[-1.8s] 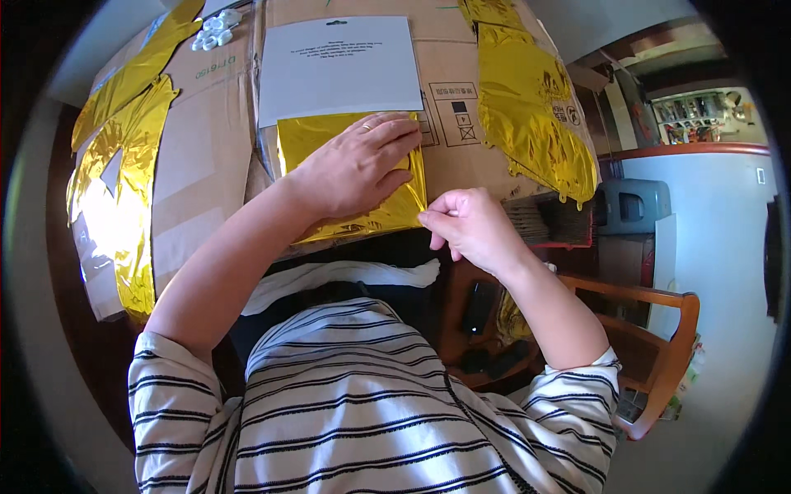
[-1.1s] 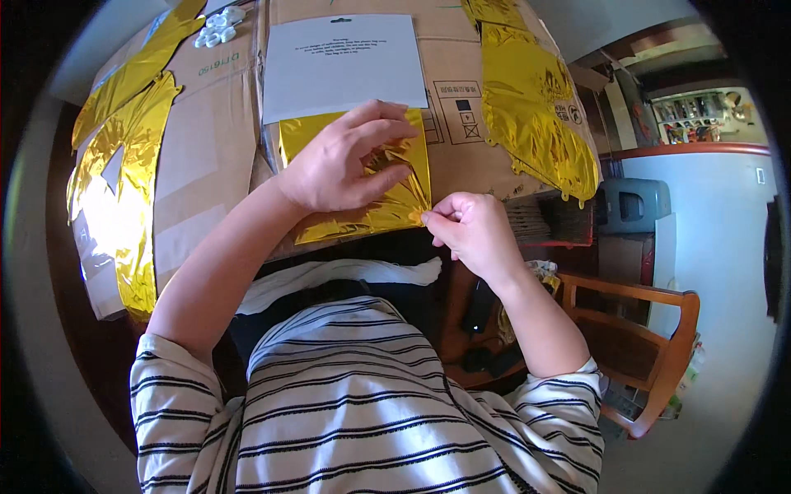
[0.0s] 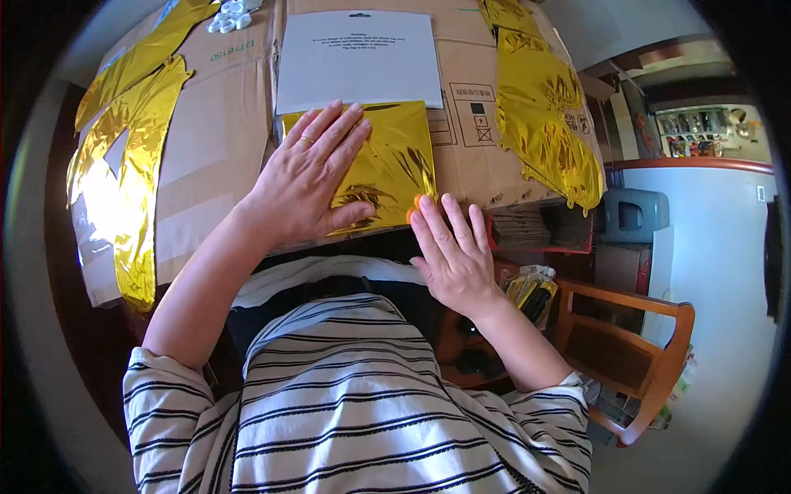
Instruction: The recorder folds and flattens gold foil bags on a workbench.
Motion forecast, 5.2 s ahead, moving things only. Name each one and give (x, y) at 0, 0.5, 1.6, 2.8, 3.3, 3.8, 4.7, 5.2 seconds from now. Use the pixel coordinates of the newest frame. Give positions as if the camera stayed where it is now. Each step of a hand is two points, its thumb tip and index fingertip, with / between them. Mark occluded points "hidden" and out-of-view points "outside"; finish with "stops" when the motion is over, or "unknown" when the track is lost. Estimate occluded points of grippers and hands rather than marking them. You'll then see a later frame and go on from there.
right hand: (416, 257)/(414, 211) (463, 225)/(470, 183) (444, 206)/(441, 202) (434, 210)/(432, 220) (434, 209)/(433, 221) (432, 207)/(429, 217) (440, 216)/(453, 210) (427, 234)/(439, 198)

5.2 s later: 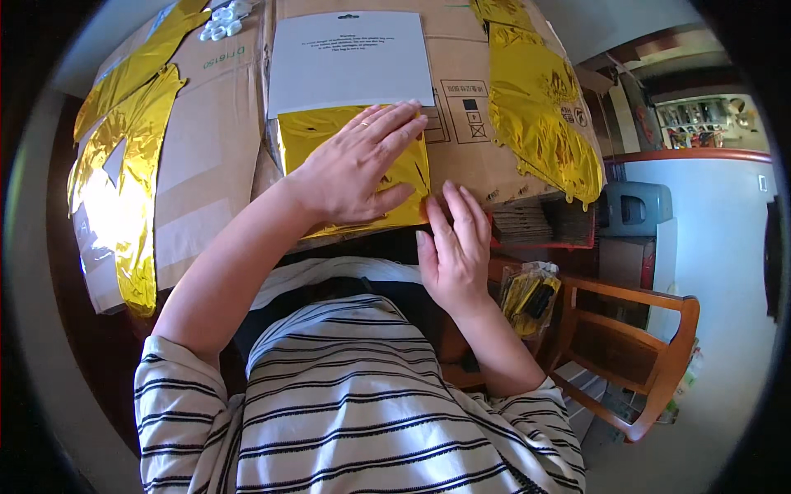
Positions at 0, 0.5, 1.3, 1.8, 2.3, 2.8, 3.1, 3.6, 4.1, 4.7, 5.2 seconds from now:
left hand: (404, 186)/(423, 114) (342, 153)/(352, 104) (369, 207)/(356, 121) (366, 205)/(358, 125) (382, 218)/(405, 149) (362, 180)/(343, 108) (375, 188)/(364, 114) (374, 187)/(359, 115) (302, 142)/(289, 99) (326, 218)/(329, 149) (424, 214)/(419, 144)
right hand: (423, 233)/(434, 197) (442, 224)/(449, 206) (433, 223)/(436, 203) (431, 210)/(436, 207) (430, 212)/(437, 202) (421, 208)/(433, 210) (427, 222)/(436, 226) (426, 221)/(424, 224) (430, 218)/(425, 221) (437, 211)/(429, 223) (437, 211)/(429, 223)

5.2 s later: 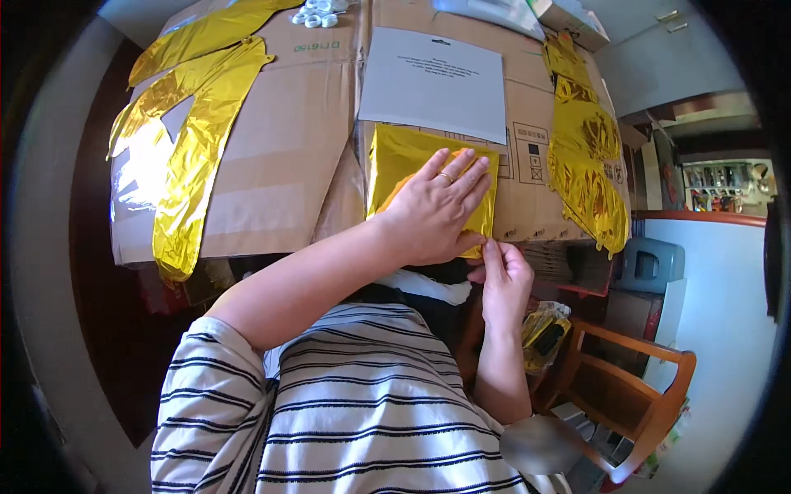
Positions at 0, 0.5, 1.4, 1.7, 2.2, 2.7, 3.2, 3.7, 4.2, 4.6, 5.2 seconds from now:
gold foil balloon bundle with red stickers: (431, 191) (426, 190) (427, 190) (430, 191) (427, 191) (471, 111) (452, 141) (463, 127) (444, 119) (431, 129) (432, 123)
left hand: (479, 238)/(486, 175) (474, 231)/(487, 169) (401, 172)/(409, 119) (395, 193)/(404, 134) (355, 175)/(376, 136) (421, 91)/(447, 110) (402, 109)/(413, 117) (420, 112)/(429, 122) (396, 63)/(399, 33) (399, 55)/(411, 38) (392, 131)/(396, 112)
right hand: (489, 238)/(478, 247) (482, 241)/(472, 248) (480, 248)/(475, 249) (484, 257)/(505, 238) (466, 249)/(460, 227) (544, 96)/(534, 101) (516, 117)/(510, 123) (540, 112)/(534, 112) (524, 173)/(519, 169) (496, 201)/(502, 208) (491, 177)/(493, 170)

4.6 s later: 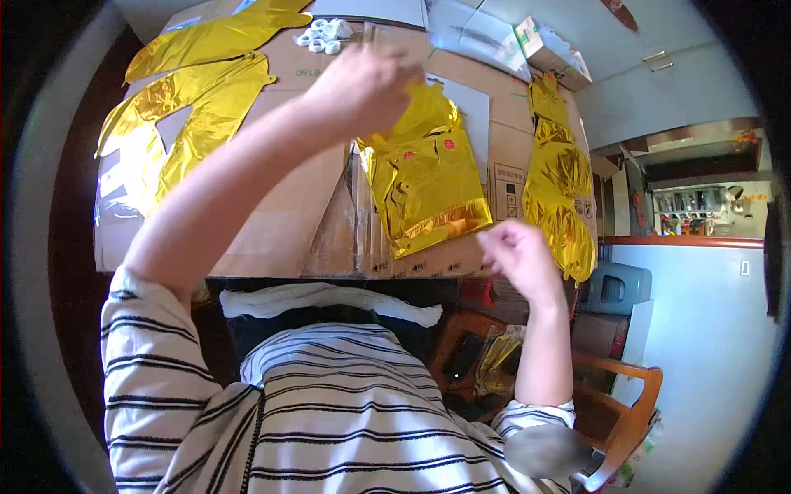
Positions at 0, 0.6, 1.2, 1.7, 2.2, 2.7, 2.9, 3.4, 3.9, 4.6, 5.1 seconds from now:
left hand: (402, 94)/(415, 77) (386, 165)/(391, 147) (396, 128)/(402, 110) (391, 169)/(398, 139) (385, 182)/(393, 142) (371, 181)/(382, 139) (366, 180)/(376, 138) (366, 178)/(378, 131) (359, 157)/(373, 112) (360, 156)/(375, 107) (365, 155)/(379, 104)
right hand: (476, 237)/(480, 243) (472, 214)/(474, 207) (474, 244)/(474, 236) (508, 221)/(500, 203) (469, 191)/(475, 170) (407, 234)/(409, 190) (405, 234)/(407, 189) (383, 231)/(385, 182) (370, 228)/(366, 195) (362, 239)/(360, 200) (366, 240)/(364, 202)

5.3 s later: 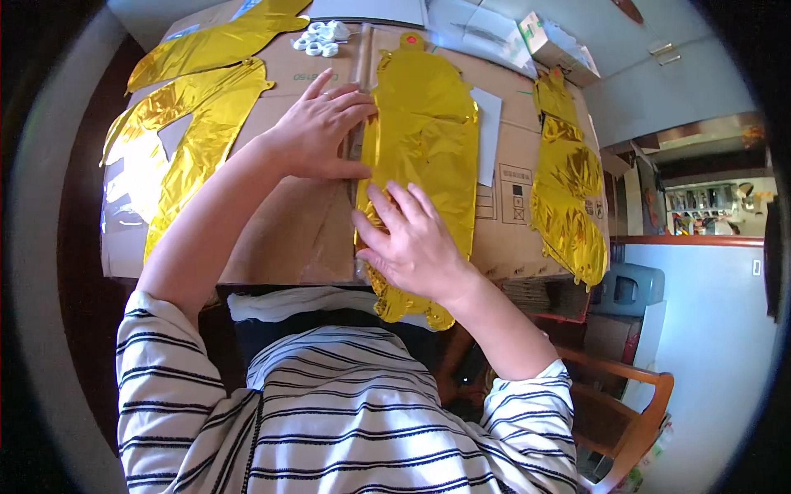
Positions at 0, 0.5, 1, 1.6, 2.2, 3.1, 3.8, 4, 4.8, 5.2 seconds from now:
gold foil balloon bundle with red stickers: (420, 177) (422, 181) (419, 179) (419, 178) (418, 178) hidden (418, 180) (414, 179) (426, 182) (430, 197)
left hand: (360, 166)/(374, 105) (359, 174)/(376, 103) (376, 142)/(383, 96) (461, 154)/(475, 122) (460, 158)/(474, 120) unknown
right hand: (364, 254)/(358, 213) (372, 334)/(369, 288) (464, 223)/(471, 206) (469, 228)/(473, 203) (473, 234)/(477, 205) (481, 277)/(479, 256) (458, 212)/(465, 183) (456, 213)/(463, 183) (485, 209)/(485, 186) (484, 261)/(474, 239)

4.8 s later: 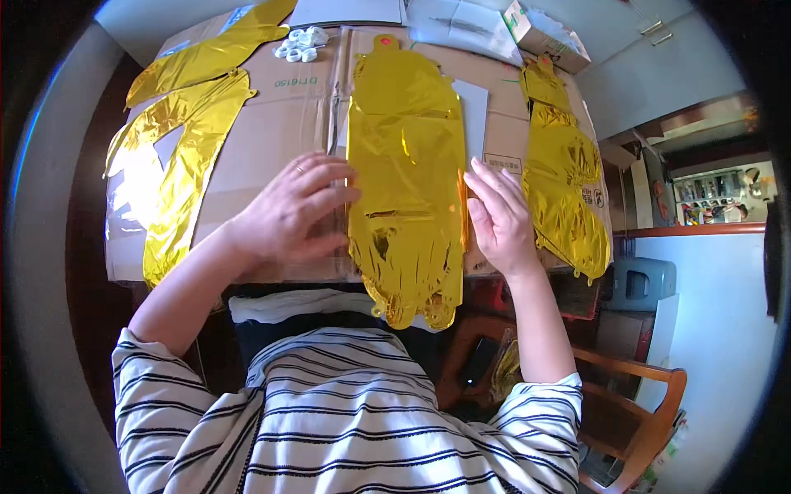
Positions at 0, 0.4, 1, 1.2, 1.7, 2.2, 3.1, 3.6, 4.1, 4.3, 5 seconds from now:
gold foil balloon bundle with red stickers: (407, 177) (410, 191) (409, 198) (409, 198) (412, 208) (459, 202) (426, 148) (421, 165) (416, 168) (416, 169) (412, 215)
left hand: (340, 234)/(355, 190) (351, 288)/(375, 228) (341, 330)/(345, 299) (354, 301)/(363, 280) (389, 301)/(401, 297) (375, 229)/(407, 263) (392, 50)/(380, 58) (368, 193)/(367, 158) (380, 213)/(380, 180) (380, 216)/(379, 185) (371, 262)/(375, 233)
right hand: (470, 201)/(468, 177) (473, 255)/(461, 233) (432, 273)/(439, 250) (470, 253)/(487, 249) (448, 276)/(434, 273) (508, 260)/(508, 259) (404, 228)/(405, 232) (500, 191)/(501, 200) (465, 189)/(478, 200) (467, 190)/(479, 202) (461, 255)/(473, 263)

